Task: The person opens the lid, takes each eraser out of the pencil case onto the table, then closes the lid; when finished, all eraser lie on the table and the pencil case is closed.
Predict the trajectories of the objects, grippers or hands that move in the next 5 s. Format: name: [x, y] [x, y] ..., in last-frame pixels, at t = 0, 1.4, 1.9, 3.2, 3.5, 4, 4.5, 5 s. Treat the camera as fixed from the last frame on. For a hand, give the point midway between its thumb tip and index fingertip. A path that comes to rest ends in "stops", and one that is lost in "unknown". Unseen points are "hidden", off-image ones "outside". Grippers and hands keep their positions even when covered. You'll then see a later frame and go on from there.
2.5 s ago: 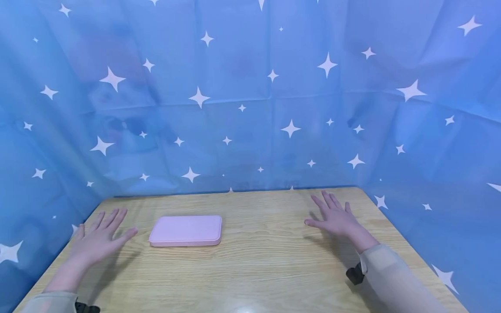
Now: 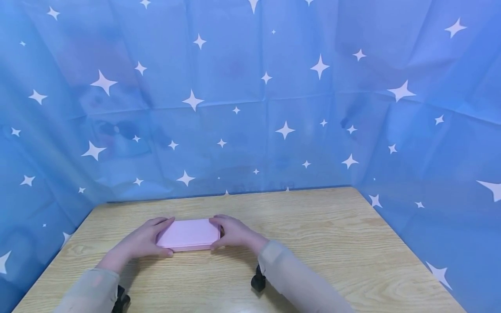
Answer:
pink pencil case with hinged lid: [189, 235] [189, 234] [190, 234] [192, 233] [191, 231] [192, 225] [191, 221] [193, 221]
left hand: [179, 235] [181, 235] [183, 235] [187, 238] [182, 232] [170, 226] stops
right hand: [215, 233] [212, 235] [213, 235] [212, 234] [211, 227] [221, 207] [228, 206] [227, 220]

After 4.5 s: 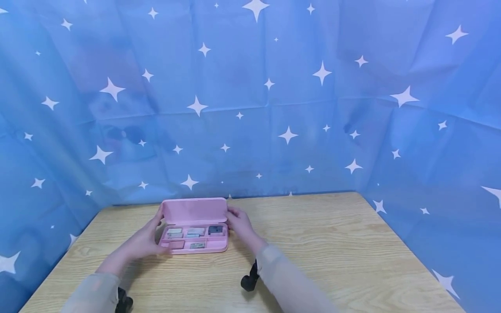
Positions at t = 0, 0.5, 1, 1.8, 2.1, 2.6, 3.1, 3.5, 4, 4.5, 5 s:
right hand: [230, 209] [229, 224] [229, 229] [229, 225] [226, 225] [224, 226] stops

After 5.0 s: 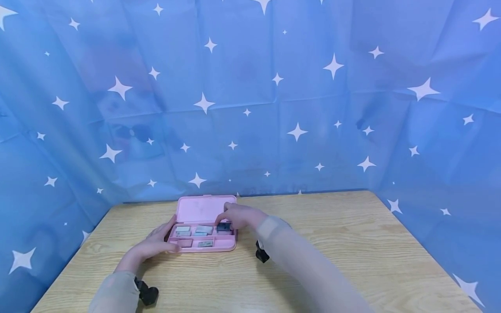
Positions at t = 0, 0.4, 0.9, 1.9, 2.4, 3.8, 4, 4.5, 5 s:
dark blue eraser: [224, 226] [224, 222] [236, 217] [258, 216] [261, 217] [261, 223] stops
right hand: [229, 228] [231, 223] [242, 218] [263, 217] [267, 218] [267, 223] [267, 223] [266, 220] [248, 218]

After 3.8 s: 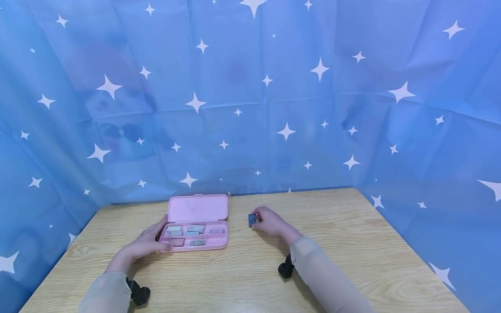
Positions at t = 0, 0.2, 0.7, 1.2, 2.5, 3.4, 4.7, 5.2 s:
pink-purple eraser: [217, 230] [217, 230] [217, 230] [217, 230] [217, 230] [217, 230] [221, 214] [230, 213]
right hand: [258, 220] [258, 220] [257, 217] [240, 216] [222, 229] [222, 230] [227, 213] [235, 210]

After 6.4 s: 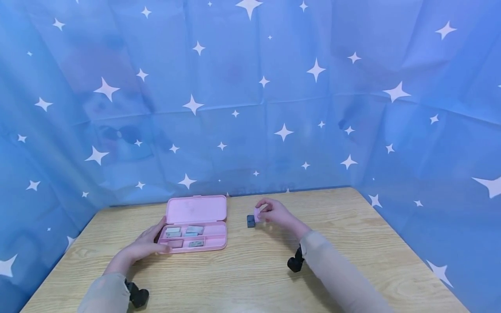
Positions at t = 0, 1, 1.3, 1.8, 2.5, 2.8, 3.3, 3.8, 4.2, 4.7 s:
right hand: [263, 212] [267, 216] [266, 216] [266, 217] [267, 216] [269, 218] [263, 211] [235, 220] [216, 220] [206, 225]

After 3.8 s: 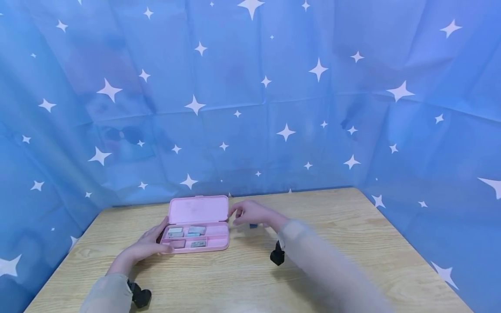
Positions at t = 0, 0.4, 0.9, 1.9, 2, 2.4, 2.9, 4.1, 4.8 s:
pale gray-white eraser: [197, 230] [197, 230] [197, 230] [197, 230] [197, 230] [197, 229] [200, 226] [215, 221] [230, 219]
right hand: [237, 220] [218, 221] [208, 225] [203, 231] [202, 231] [203, 231] [207, 227] [221, 224] [235, 221]

